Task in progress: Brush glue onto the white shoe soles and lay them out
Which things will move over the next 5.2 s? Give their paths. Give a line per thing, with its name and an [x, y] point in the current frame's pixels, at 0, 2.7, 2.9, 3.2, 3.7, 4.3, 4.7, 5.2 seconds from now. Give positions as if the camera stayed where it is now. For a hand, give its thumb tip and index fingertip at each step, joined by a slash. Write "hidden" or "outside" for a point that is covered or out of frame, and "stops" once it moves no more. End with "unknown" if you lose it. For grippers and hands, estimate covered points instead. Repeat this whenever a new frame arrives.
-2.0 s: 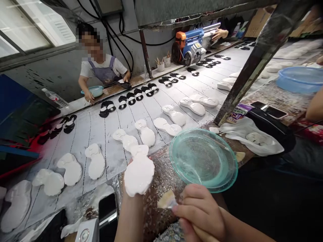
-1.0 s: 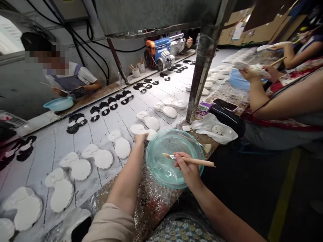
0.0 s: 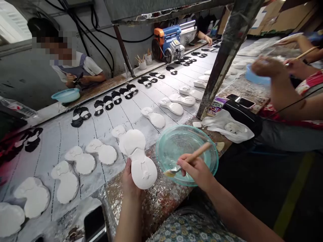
wooden-handled glue brush: [189, 159] [187, 194] [204, 161] [183, 156] [185, 153] [178, 188] [172, 199] [182, 157]
white shoe sole: [139, 159] hidden hidden [122, 181] [144, 168] hidden [122, 172] hidden
right hand: [178, 162]/[178, 169] [165, 184]/[159, 187] [180, 160]/[177, 156] [177, 160]/[179, 163] [175, 155]/[178, 164] [153, 195]/[146, 195] [154, 203]/[147, 201] [164, 167]/[162, 172]

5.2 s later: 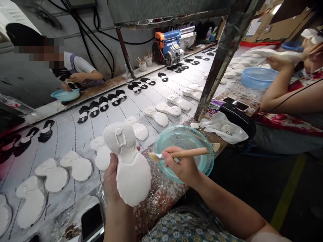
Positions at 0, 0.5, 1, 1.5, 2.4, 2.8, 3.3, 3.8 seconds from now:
wooden-handled glue brush: [179, 154] [168, 153] [173, 202] [179, 214] [184, 176] [184, 173] [182, 157] [200, 192]
white shoe sole: [128, 163] [137, 165] [125, 158] [123, 161] [127, 167] [131, 171] [134, 172] [125, 163]
left hand: [113, 154]/[134, 148] [125, 156]/[133, 149] [111, 151]/[125, 142] [115, 150]/[131, 142] [124, 147]/[142, 145] [129, 145]/[149, 147] [133, 147]/[150, 150] [111, 149]/[129, 143]
right hand: [162, 163]/[160, 169] [157, 152]/[156, 157] [155, 192]/[146, 187] [159, 209]/[148, 198] [177, 181]/[168, 176] [180, 179]/[172, 174] [176, 165]/[170, 162] [174, 192]/[164, 191]

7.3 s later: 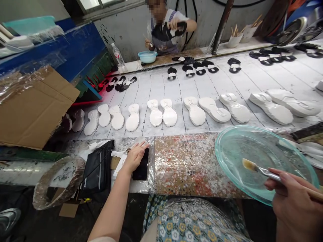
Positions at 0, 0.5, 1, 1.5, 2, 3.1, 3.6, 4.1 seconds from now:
wooden-handled glue brush: [284, 180] [290, 183] [291, 183] [294, 186] [292, 186] [297, 184] [300, 185] [315, 192]
left hand: [144, 150]/[151, 145] [141, 150]/[148, 145] [141, 150]/[148, 145] [141, 153]/[146, 147] [136, 163]/[140, 161] [139, 174]/[135, 156] [133, 164]/[132, 157] [137, 165]/[134, 153]
right hand: [276, 172]/[276, 173] [278, 173]/[276, 174] [276, 173]/[277, 174] [279, 177]/[277, 174] [279, 177]/[278, 175] [282, 176]/[282, 176] [282, 175]/[281, 174] [286, 176]/[281, 174]

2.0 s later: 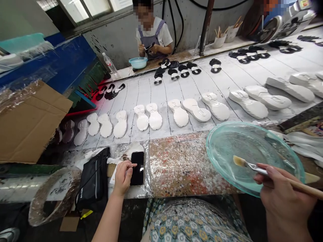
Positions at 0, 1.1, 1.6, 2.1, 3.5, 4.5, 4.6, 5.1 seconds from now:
wooden-handled glue brush: [279, 177] [283, 175] [286, 176] [299, 182] [281, 175] [272, 173] [277, 176] [297, 186]
white shoe sole: [197, 110] [197, 110] [197, 110] [197, 110] [197, 110] [197, 110] [178, 113] [183, 108]
left hand: [131, 169]/[136, 166] [137, 179]/[131, 162] [129, 170]/[129, 163] [134, 170]/[130, 159] [121, 158]/[121, 154] [190, 114]/[185, 110] [188, 113]/[183, 110] [187, 107]/[181, 106]
right hand: [266, 170]/[265, 168] [269, 169]/[269, 169] [270, 168]/[268, 166] [272, 169]/[268, 167] [272, 169]/[267, 168] [276, 171]/[267, 167] [274, 171]/[265, 167] [270, 169]/[259, 165]

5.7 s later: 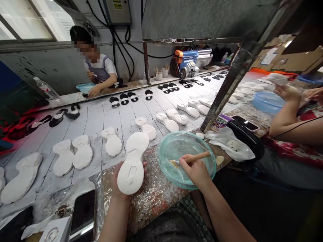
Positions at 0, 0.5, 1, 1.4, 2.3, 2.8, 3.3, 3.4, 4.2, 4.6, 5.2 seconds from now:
wooden-handled glue brush: [190, 159] [190, 159] [186, 200] [193, 188] [155, 214] [161, 217] [202, 179] [201, 159] [181, 177] [172, 204] [177, 199]
white shoe sole: [133, 163] [139, 164] [137, 161] [133, 164] [119, 161] [122, 166] [127, 171] [117, 160] [134, 175] [124, 175] [110, 177]
left hand: [122, 160]/[136, 157] [129, 161]/[143, 157] [129, 159]/[143, 159] [127, 159]/[142, 159] [121, 184]/[128, 172] [111, 166]/[128, 157] [117, 164]/[133, 161] [105, 169]/[119, 160] [135, 176]/[136, 164] [127, 165]/[137, 156] [117, 162]/[134, 156]
right hand: [179, 159]/[179, 161] [179, 162]/[182, 167] [167, 197]/[162, 194] [171, 181]/[168, 177] [148, 218]/[141, 205] [156, 217]/[144, 214] [178, 168]/[173, 167] [183, 157]/[181, 161] [165, 177]/[162, 181] [157, 199]/[150, 199] [159, 194]/[155, 198]

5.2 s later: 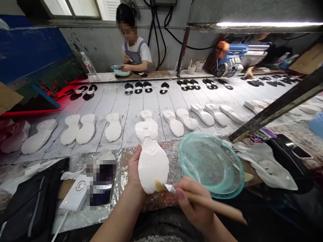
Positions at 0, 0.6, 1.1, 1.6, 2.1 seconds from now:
wooden-handled glue brush: [201, 200] [217, 189] [171, 206] [195, 220] [221, 214]
white shoe sole: [151, 156] [163, 167] [150, 152] [148, 155] [156, 167]
left hand: [142, 144]/[158, 143] [159, 156]/[165, 148] [143, 142]/[158, 141] [147, 143]/[164, 141] [159, 148]/[176, 158]
right hand: [180, 188]/[176, 190] [194, 172]/[190, 173] [175, 215]/[166, 207] [188, 225]/[177, 209] [209, 214]/[197, 206]

